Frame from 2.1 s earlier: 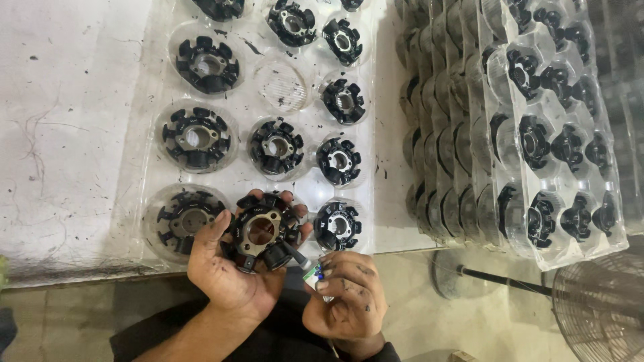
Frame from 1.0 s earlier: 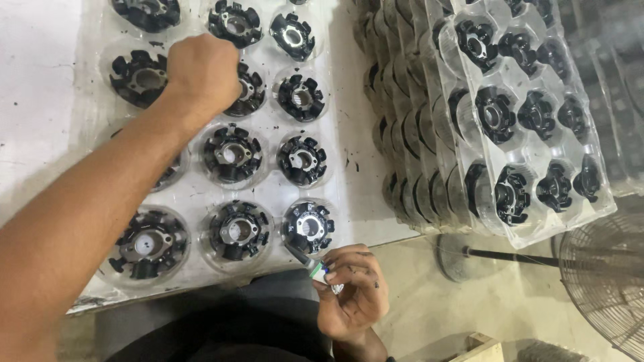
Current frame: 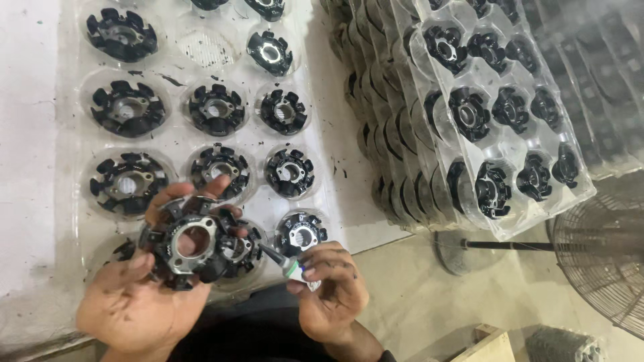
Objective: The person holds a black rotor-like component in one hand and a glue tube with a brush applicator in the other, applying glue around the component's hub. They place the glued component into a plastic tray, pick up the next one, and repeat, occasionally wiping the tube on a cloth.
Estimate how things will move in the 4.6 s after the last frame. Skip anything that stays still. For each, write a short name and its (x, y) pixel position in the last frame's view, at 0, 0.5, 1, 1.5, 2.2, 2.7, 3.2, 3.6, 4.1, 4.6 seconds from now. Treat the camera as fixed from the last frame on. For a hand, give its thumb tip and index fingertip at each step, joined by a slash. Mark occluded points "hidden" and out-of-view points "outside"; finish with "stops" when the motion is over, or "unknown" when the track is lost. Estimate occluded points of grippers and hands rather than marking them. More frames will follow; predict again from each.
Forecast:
glue tube with black nozzle: (294, 269) (299, 344) (286, 343) (273, 336) (274, 332) (284, 319) (281, 319) (285, 312) (324, 270) (351, 236)
black stator with metal hub: (191, 241) (214, 311) (213, 318) (218, 308) (217, 299) (223, 283) (231, 278) (235, 275) (205, 71) (208, 63)
left hand: (146, 253)/(193, 185) (187, 347)/(217, 278) (196, 361)/(219, 300) (211, 340)/(231, 287) (203, 327)/(227, 276) (165, 293)/(205, 252) (179, 277)/(216, 249) (184, 270)/(225, 245) (181, 47)/(198, 48) unknown
right hand: (293, 276)/(311, 275) (297, 339)/(316, 356) (290, 338)/(303, 356) (285, 333)/(292, 346) (288, 328)/(290, 340) (286, 318)/(298, 331) (284, 314)/(298, 326) (287, 311)/(303, 316) (324, 277)/(337, 273) (349, 250)/(360, 236)

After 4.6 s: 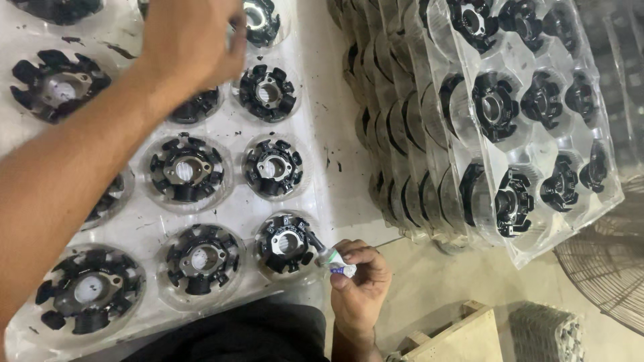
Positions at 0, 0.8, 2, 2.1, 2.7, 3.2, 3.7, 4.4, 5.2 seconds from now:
glue tube with black nozzle: (335, 260) (304, 337) outside outside outside outside (298, 350) (362, 209) outside
black stator with metal hub: (169, 23) (180, 5) stops
black stator with metal hub: (267, 93) (156, 299) (195, 329) (196, 326) (209, 308) (211, 298) (208, 239) (278, 93) (268, 81)
clear plastic tray of stators: (181, 101) (181, 101) (181, 101) (181, 101) (181, 101) (181, 101) (181, 101) (181, 101) (171, 80)
right hand: (332, 278)/(346, 261) (305, 345)/(321, 341) outside outside outside outside (298, 350)/(316, 357) (364, 217)/(379, 210) outside

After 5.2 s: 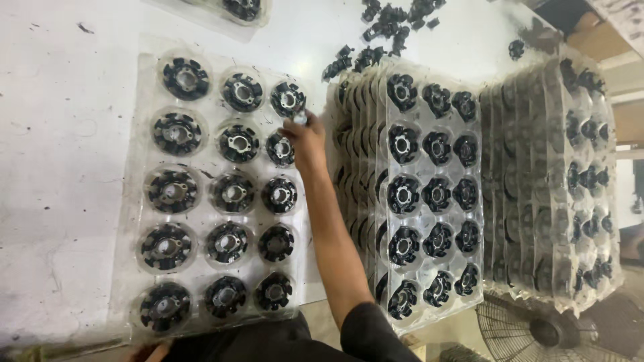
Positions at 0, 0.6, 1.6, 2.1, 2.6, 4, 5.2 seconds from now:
glue tube with black nozzle: (300, 118) (267, 76) (545, 129) (508, 125) (511, 178) outside (90, 324)
clear plastic tray of stators: (223, 193) (217, 194) (406, 262) (448, 233) (476, 243) (405, 270) (405, 270)
left hand: (172, 330)/(168, 323) (168, 332)/(153, 329) outside (445, 357)/(433, 338) (468, 342)/(459, 332) outside outside
right hand: (287, 119)/(296, 108) (263, 83)/(270, 77) (536, 134)/(551, 126) (511, 128)/(522, 124) (489, 186)/(507, 180) outside (98, 327)/(77, 313)

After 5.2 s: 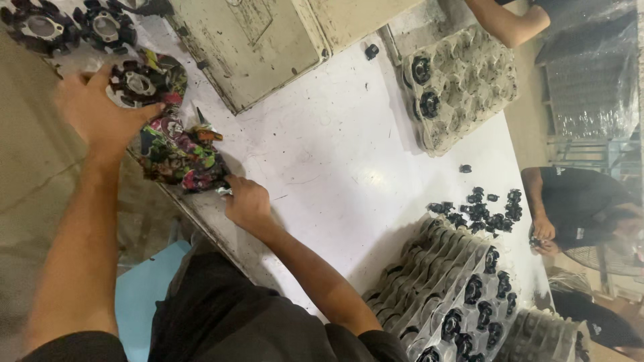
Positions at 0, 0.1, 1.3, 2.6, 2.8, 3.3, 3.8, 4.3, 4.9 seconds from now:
glue tube with black nozzle: (223, 191) (226, 187) (223, 214) (223, 228) (223, 223) (222, 224) (220, 229) (226, 225) (229, 231)
black stator with metal hub: (137, 82) (137, 68) (140, 81) stops
left hand: (155, 107)/(107, 69) (154, 98)/(109, 55) (198, 203)/(196, 201) (214, 212)/(213, 204) (214, 211)/(214, 204) (212, 211)/(212, 202) (214, 213)/(215, 203) (215, 210)/(213, 202) (199, 210)/(198, 202)
right hand: (224, 197)/(226, 178) (225, 194)/(230, 173) (223, 216)/(224, 208) (225, 229)/(220, 232) (225, 226)/(221, 227) (229, 227)/(225, 229) (226, 234)/(221, 238) (230, 232)/(223, 229) (239, 245)/(241, 232)

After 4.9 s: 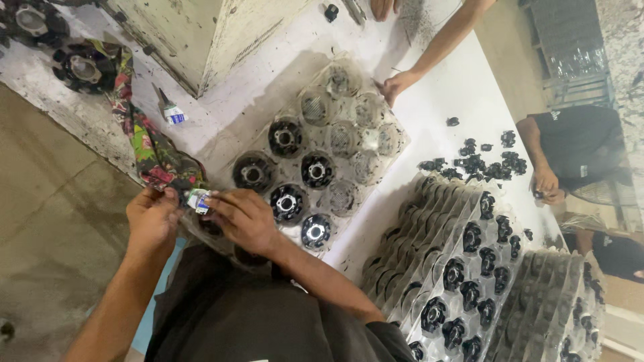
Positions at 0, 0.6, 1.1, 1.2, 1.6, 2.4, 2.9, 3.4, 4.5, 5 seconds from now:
glue tube with black nozzle: (198, 200) (198, 202) (203, 194) (199, 188) (198, 190) (229, 204) (420, 317) outside outside outside
black stator with metal hub: (487, 204) (487, 204) (487, 204) (487, 204) (487, 204) (487, 204) (487, 204) (485, 220) outside outside
floral cloth: (146, 141) (144, 141) (144, 141) (141, 140) (138, 143) (156, 168) hidden hidden hidden hidden
stained, partly filled plastic tray: (307, 166) (307, 166) (307, 166) (307, 166) (307, 166) (307, 166) (395, 243) (528, 360) stops
left hand: (174, 192)/(172, 184) (175, 191)/(176, 189) (181, 196)/(178, 184) (177, 192)/(177, 184) (170, 196)/(168, 186) (176, 177)/(176, 167) unknown
right hand: (213, 214)/(210, 199) (207, 214)/(204, 200) (207, 199)/(208, 193) (204, 193)/(205, 188) (195, 201)/(203, 191) (232, 211)/(231, 198) (416, 324)/(428, 324) outside outside outside

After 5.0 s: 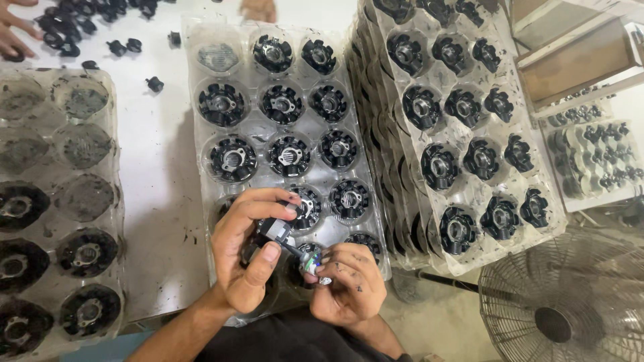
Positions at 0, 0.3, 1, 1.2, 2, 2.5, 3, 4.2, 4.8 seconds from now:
glue tube with black nozzle: (312, 263) (311, 264) (312, 268) (324, 267) (316, 262) (337, 246) (337, 240) (332, 285) (327, 289)
black stator with metal hub: (266, 237) (272, 230) (262, 232) (267, 234) (269, 229) (198, 77) hidden (212, 58) (212, 58)
black stator with metal hub: (273, 53) (273, 53) (273, 53) (273, 53) (273, 53) (273, 53) (273, 53) (286, 238) (291, 255)
left hand: (276, 246)/(286, 212) (271, 241)/(286, 210) (237, 234)/(256, 202) (231, 229)/(258, 200) (237, 214)/(266, 202) (167, 52)/(185, 52) (233, 39)/(234, 34) (287, 258)/(298, 214) (294, 273)/(305, 230)
right hand: (322, 264)/(327, 267) (321, 265)/(326, 266) (318, 269)/(328, 271) (321, 267)/(337, 269) (319, 261)/(331, 262) (335, 250)/(349, 246) (335, 247)/(348, 240) (329, 285)/(344, 294) (333, 285)/(340, 296)

